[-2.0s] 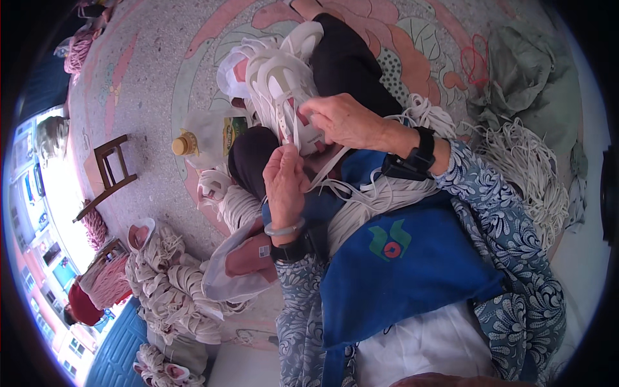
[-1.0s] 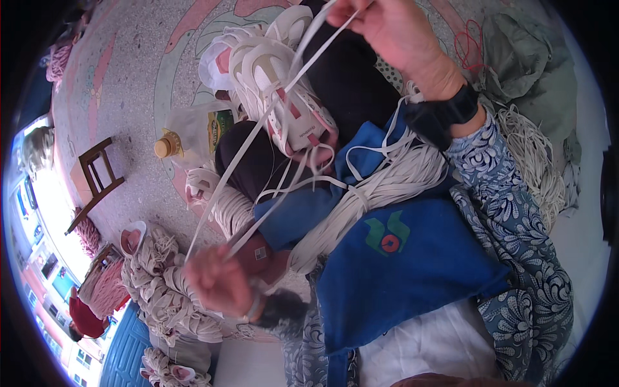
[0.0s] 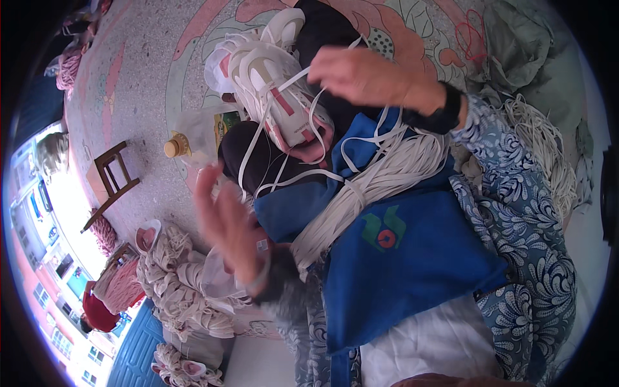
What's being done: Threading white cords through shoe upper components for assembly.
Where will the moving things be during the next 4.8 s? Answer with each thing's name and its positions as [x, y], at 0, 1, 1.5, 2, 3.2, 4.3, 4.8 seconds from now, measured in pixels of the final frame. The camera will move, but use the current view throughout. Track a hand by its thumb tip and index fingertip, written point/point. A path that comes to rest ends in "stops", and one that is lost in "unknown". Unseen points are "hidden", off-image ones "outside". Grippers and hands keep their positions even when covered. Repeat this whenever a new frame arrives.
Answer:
flat white shoelace: [282, 87] [279, 91] [279, 86] [282, 91] [277, 92] [274, 96] [273, 95]
left hand: [228, 191]/[217, 173] [146, 346]/[145, 340] [153, 341]/[140, 332] [259, 126]/[264, 135] [259, 131]/[261, 129] [256, 118]/[256, 117] [259, 118]/[260, 118]
right hand: [332, 75]/[319, 73] [374, 68]/[378, 65] [326, 106]/[327, 103] [299, 74]/[302, 74] [314, 87]/[315, 85] [303, 86]/[306, 83] [296, 79]/[302, 77]

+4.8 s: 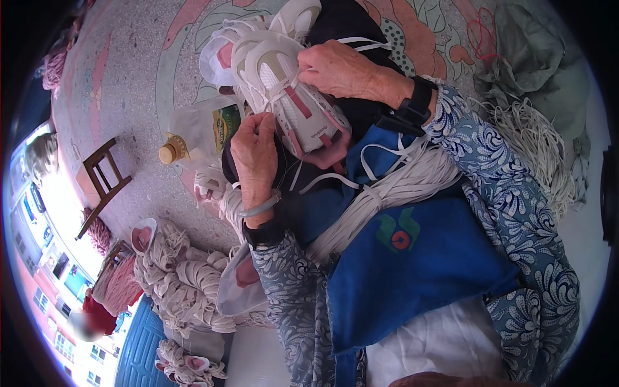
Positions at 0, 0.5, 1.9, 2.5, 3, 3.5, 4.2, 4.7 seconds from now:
white and pink shoe upper: [293, 99] [294, 100] [297, 99] [295, 97] [292, 94] [283, 101] [286, 102] [274, 105]
left hand: [266, 116]/[266, 114] [270, 115]/[273, 114] [276, 89]/[266, 84] [273, 92]/[266, 94] [291, 109]/[268, 91] [270, 114]/[258, 90] [271, 112]/[262, 95] [291, 106]/[265, 109]
right hand: [307, 73]/[314, 70] [304, 70]/[314, 69] [304, 70]/[313, 66] [305, 80]/[309, 72] [324, 110]/[312, 73] [314, 93]/[298, 78] [323, 92]/[306, 75] [316, 97]/[309, 90]

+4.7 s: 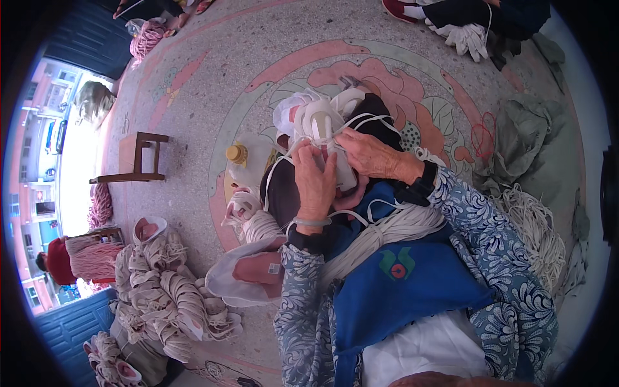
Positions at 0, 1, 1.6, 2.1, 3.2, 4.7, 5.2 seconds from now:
flat white shoelace: [327, 141] [318, 140] [318, 141] [327, 166] [315, 141] stops
left hand: [335, 155]/[319, 149] [324, 149]/[319, 148] [321, 156]/[318, 157] [321, 162]/[307, 142] [308, 152]/[307, 139] [313, 151]/[312, 137] [319, 153]/[314, 143]
right hand: [352, 156]/[348, 150] [343, 153]/[336, 145] [336, 151]/[330, 144] [334, 244]/[333, 235] [318, 150]/[328, 143] [320, 144]/[324, 140] [324, 145]/[330, 140]

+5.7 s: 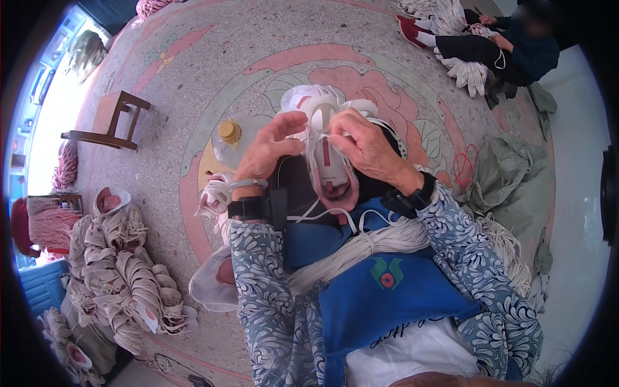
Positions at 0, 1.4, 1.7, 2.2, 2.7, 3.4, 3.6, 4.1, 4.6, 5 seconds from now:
white and pink shoe upper: [327, 150] [312, 148] [314, 154] [314, 156] [320, 158] [320, 156] [319, 156] [317, 155] [306, 148] [309, 147]
flat white shoelace: [322, 136] [354, 150] [346, 157] [328, 158] [328, 157] [330, 158] [330, 157] [325, 161] [318, 158] [323, 151]
left hand: [302, 143]/[303, 119] [300, 115]/[299, 115] [304, 119]/[309, 117] [295, 117]/[304, 115] [303, 116]/[309, 111] [305, 116]/[314, 117] [304, 116]/[314, 117] [304, 114]/[313, 115] [318, 198]/[330, 198] [317, 181]/[324, 179]
right hand: [335, 138]/[337, 135] [480, 163]/[482, 165] [370, 157]/[369, 153] [340, 161]/[343, 159] [338, 150]/[340, 148] [342, 145]/[339, 143] [343, 144]/[340, 139] [333, 166]/[340, 153] [336, 177]/[342, 163] [342, 170]/[345, 159]

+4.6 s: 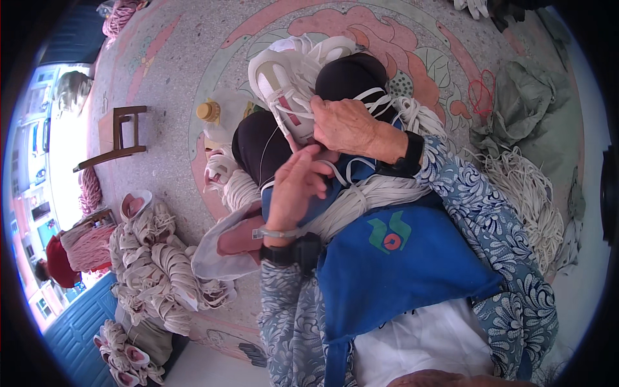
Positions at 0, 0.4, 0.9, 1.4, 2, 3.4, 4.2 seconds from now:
flat white shoelace: [300, 111] [302, 104] [298, 104] [314, 114] [315, 135] [281, 102] [293, 106]
left hand: [304, 153]/[321, 150] [304, 135]/[312, 132] [302, 134]/[312, 140] [300, 145]/[317, 153] [258, 151]/[270, 141] [156, 286]/[156, 284] [229, 172]/[230, 155]
right hand: [323, 127]/[328, 110] [327, 118]/[328, 106] [318, 117]/[323, 106] [340, 126]/[346, 129] [351, 181]/[348, 170] [387, 62]/[382, 68] [324, 81]/[319, 74]

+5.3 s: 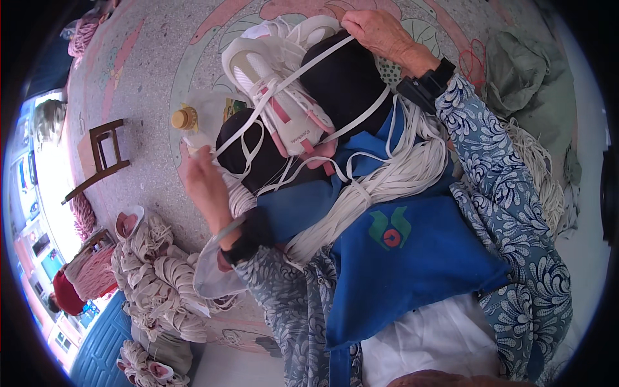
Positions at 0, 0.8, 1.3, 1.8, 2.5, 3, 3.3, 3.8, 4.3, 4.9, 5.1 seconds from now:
flat white shoelace: [277, 89] [269, 89] [272, 86] [275, 87] [269, 100] [272, 100] [271, 101] [272, 103] [273, 103] [281, 99] [282, 99]
left hand: [205, 151]/[207, 151] [146, 360]/[143, 349] [122, 382]/[112, 371] [217, 132]/[226, 118] [256, 131]/[262, 130] [251, 122]/[250, 115] [251, 121]/[252, 114] [249, 121]/[246, 120] [255, 115]/[247, 118] [261, 112]/[253, 115] [262, 113]/[254, 116]
right hand: [345, 22]/[348, 21] [349, 120]/[356, 115] [360, 80]/[357, 73] [339, 97]/[340, 93] [293, 84]/[295, 81] [294, 87]/[296, 84] [295, 87]/[299, 84] [295, 92]/[297, 88] [296, 87]/[304, 80] [307, 87]/[309, 85] [306, 89]/[307, 84]

